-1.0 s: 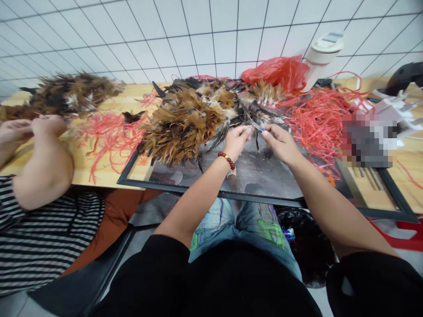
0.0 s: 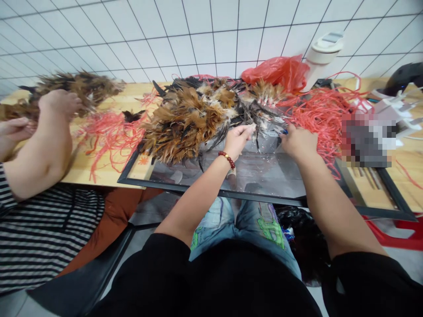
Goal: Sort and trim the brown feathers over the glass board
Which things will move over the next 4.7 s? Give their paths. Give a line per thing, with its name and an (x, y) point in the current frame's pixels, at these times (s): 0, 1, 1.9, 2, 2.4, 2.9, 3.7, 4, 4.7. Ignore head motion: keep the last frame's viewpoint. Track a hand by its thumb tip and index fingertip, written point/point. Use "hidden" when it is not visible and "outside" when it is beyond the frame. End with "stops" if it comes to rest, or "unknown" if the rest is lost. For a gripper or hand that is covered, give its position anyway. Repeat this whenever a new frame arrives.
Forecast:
small bunch of brown feathers: (252, 135) (252, 144) (258, 138) (258, 138) (254, 137) (246, 140) (250, 132) (247, 135) (254, 134)
right hand: (278, 133)/(284, 132) (265, 132)/(262, 136) (266, 117)/(268, 117) (264, 118)/(266, 119) (276, 112)/(277, 111) (279, 124)/(277, 123) (261, 130)/(259, 131) (259, 132)/(261, 135) (257, 128)/(257, 126)

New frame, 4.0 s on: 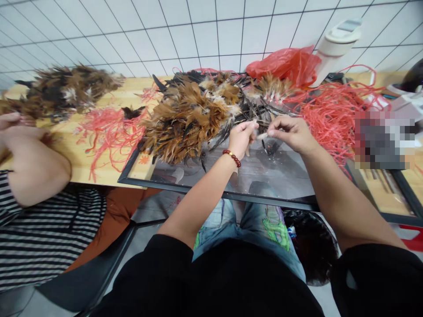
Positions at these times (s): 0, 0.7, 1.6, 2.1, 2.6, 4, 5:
small bunch of brown feathers: (252, 134) (260, 132) (254, 134) (246, 132) (254, 142) (259, 131) (267, 103)
left hand: (256, 123)/(260, 127) (265, 129)/(265, 135) (262, 121)/(261, 129) (250, 116)/(252, 122) (266, 123)/(264, 131) (261, 127)/(261, 136) (270, 127)/(266, 124)
right hand: (265, 131)/(268, 134) (263, 127)/(263, 125) (287, 115)/(284, 117) (282, 131)/(280, 128) (274, 119)/(273, 120) (263, 129)/(257, 126) (262, 127)/(266, 129)

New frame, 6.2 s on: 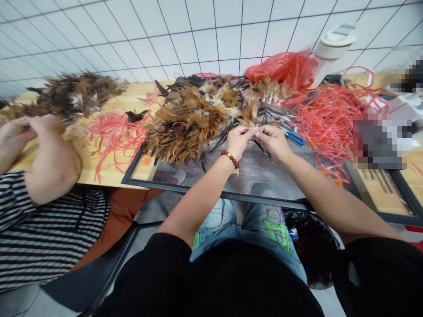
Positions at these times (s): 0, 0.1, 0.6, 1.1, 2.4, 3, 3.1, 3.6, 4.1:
small bunch of brown feathers: (251, 114) (251, 113) (254, 103) (251, 102) (248, 103) (248, 103) (248, 101) (247, 101) (250, 103)
left hand: (261, 126)/(253, 134) (262, 125)/(255, 132) (265, 114)/(258, 119) (262, 112)/(255, 117) (259, 113)/(254, 117) (260, 112)/(254, 118) (260, 112)/(254, 117) (257, 112)/(253, 116) (256, 113)/(256, 116)
right hand: (251, 132)/(258, 138) (251, 131)/(258, 137) (256, 121)/(260, 123) (252, 119)/(256, 123) (251, 118)/(256, 124) (250, 117)/(255, 124) (251, 117)/(256, 124) (253, 116)/(256, 121) (289, 109)/(297, 109)

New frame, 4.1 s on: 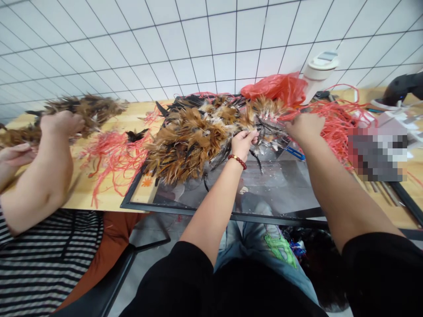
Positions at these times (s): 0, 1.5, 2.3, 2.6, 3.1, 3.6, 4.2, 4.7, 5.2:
small bunch of brown feathers: (250, 122) (249, 119) (255, 121) (253, 120) (255, 118) (256, 119) (259, 119) stops
thin red plastic string: hidden hidden (291, 116) (344, 95) (270, 135) (289, 129) (291, 130) (296, 124) (278, 130)
left hand: (257, 130)/(257, 133) (255, 129)/(256, 132) (261, 131)/(261, 130) (258, 130)/(260, 129) (259, 129)/(260, 129) (264, 130)/(263, 132) (269, 132)/(265, 136) (267, 130)/(263, 135) (269, 129)/(266, 132)
right hand: (287, 124)/(295, 124) (373, 40)/(369, 32) (310, 101)/(310, 101) (352, 102)/(349, 93) (267, 134)/(273, 137) (317, 121)/(321, 104) (324, 124)/(333, 111) (310, 120)/(312, 122) (286, 132)/(286, 135)

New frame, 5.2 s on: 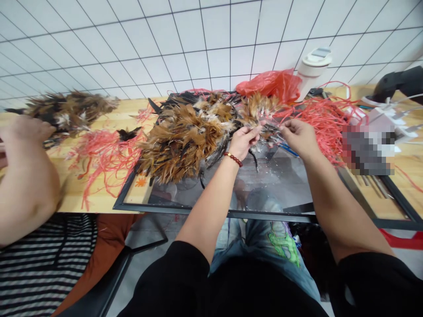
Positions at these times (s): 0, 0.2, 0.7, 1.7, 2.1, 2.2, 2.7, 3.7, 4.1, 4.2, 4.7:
small bunch of brown feathers: (254, 114) (256, 115) (269, 128) (258, 142) (256, 140) (253, 141) (258, 141) (250, 139) (255, 142) (256, 147) (260, 140)
thin red plastic string: (272, 127) (268, 131) hidden hidden hidden hidden hidden (265, 124) (267, 128) (265, 132) (264, 133)
left hand: (264, 126)/(261, 129) (267, 126)/(263, 131) (263, 139)/(262, 144) (255, 146)/(254, 150) (253, 142)/(251, 147) (252, 144)/(252, 148) (263, 139)/(258, 142) (248, 121)/(250, 124) (265, 125)/(264, 127) (266, 129)/(264, 134) (262, 138)/(263, 142)
right hand: (280, 129)/(280, 131) (272, 134)/(269, 135) (261, 136)/(261, 131) (264, 143)/(258, 139) (266, 142)/(258, 128) (262, 145)/(251, 133) (264, 140)/(260, 142) (277, 122)/(276, 128) (271, 132)/(268, 133) (268, 134)/(265, 135) (262, 135)/(261, 135)

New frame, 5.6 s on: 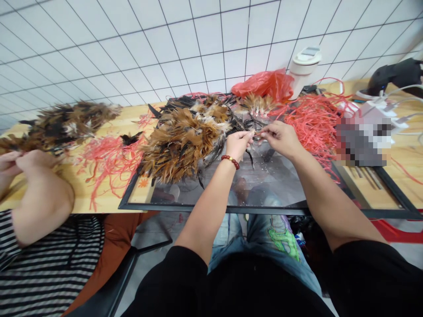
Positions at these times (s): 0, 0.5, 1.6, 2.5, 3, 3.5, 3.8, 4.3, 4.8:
small bunch of brown feathers: (251, 139) (261, 141) (240, 134) (240, 132) (241, 132) (257, 138) stops
left hand: (253, 133)/(254, 137) (262, 141)/(262, 148) (243, 126)/(243, 130) (243, 126)/(244, 128) (241, 127)/(243, 126) (256, 140)/(261, 141) (257, 140)/(261, 144) (254, 134)/(257, 134) (254, 137)/(258, 138)

